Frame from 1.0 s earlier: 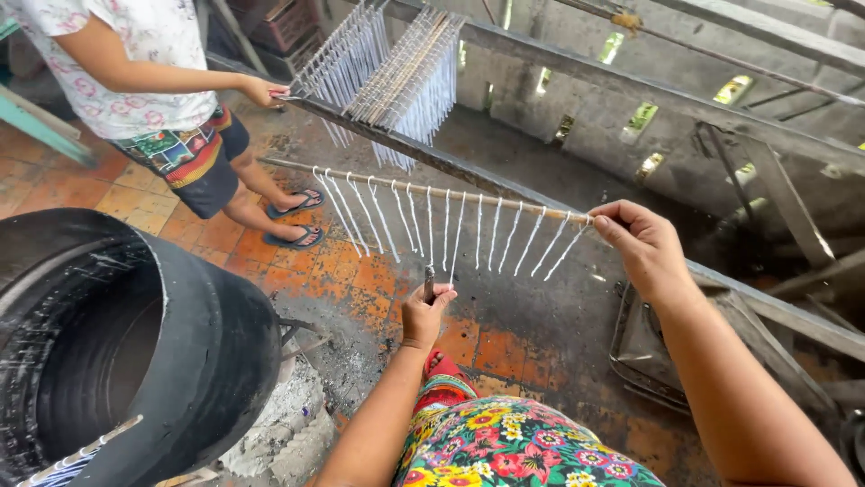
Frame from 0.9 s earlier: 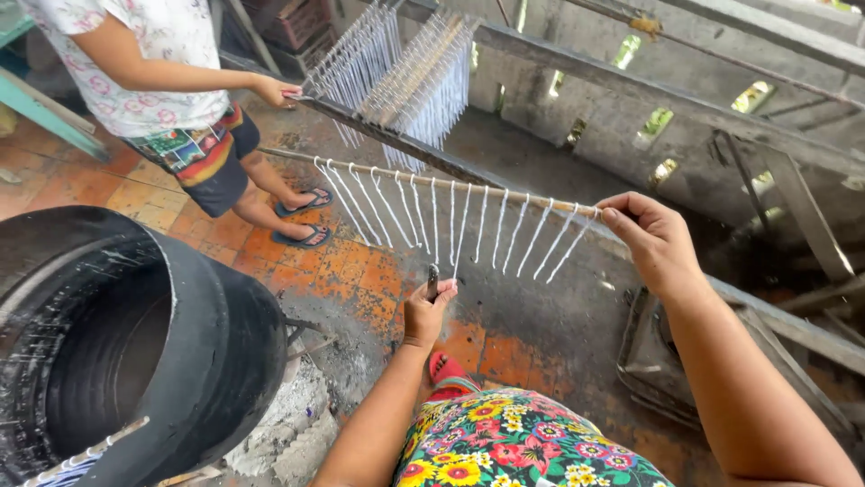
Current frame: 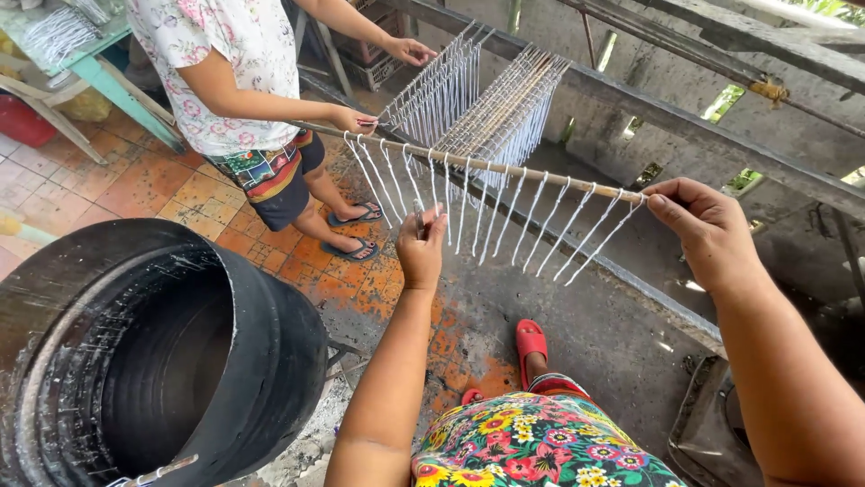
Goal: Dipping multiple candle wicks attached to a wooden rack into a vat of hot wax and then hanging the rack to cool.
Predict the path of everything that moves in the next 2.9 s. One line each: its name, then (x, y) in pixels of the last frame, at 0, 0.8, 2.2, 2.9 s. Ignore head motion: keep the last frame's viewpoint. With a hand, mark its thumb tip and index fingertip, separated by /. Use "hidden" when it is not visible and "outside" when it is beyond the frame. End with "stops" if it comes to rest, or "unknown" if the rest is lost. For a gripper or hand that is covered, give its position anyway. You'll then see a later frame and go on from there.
wooden stick with white wicks: (480, 166) (549, 102) (640, 142) (537, 143)
small dark metal cutter: (420, 225) (472, 207) (513, 128) (463, 180)
left hand: (442, 217)/(439, 206) (489, 208)/(490, 201) (529, 142)/(532, 142) (480, 185)/(477, 181)
right hand: (651, 199)/(643, 198) (718, 127)/(709, 128) (743, 141)/(738, 134) (587, 87)/(590, 87)

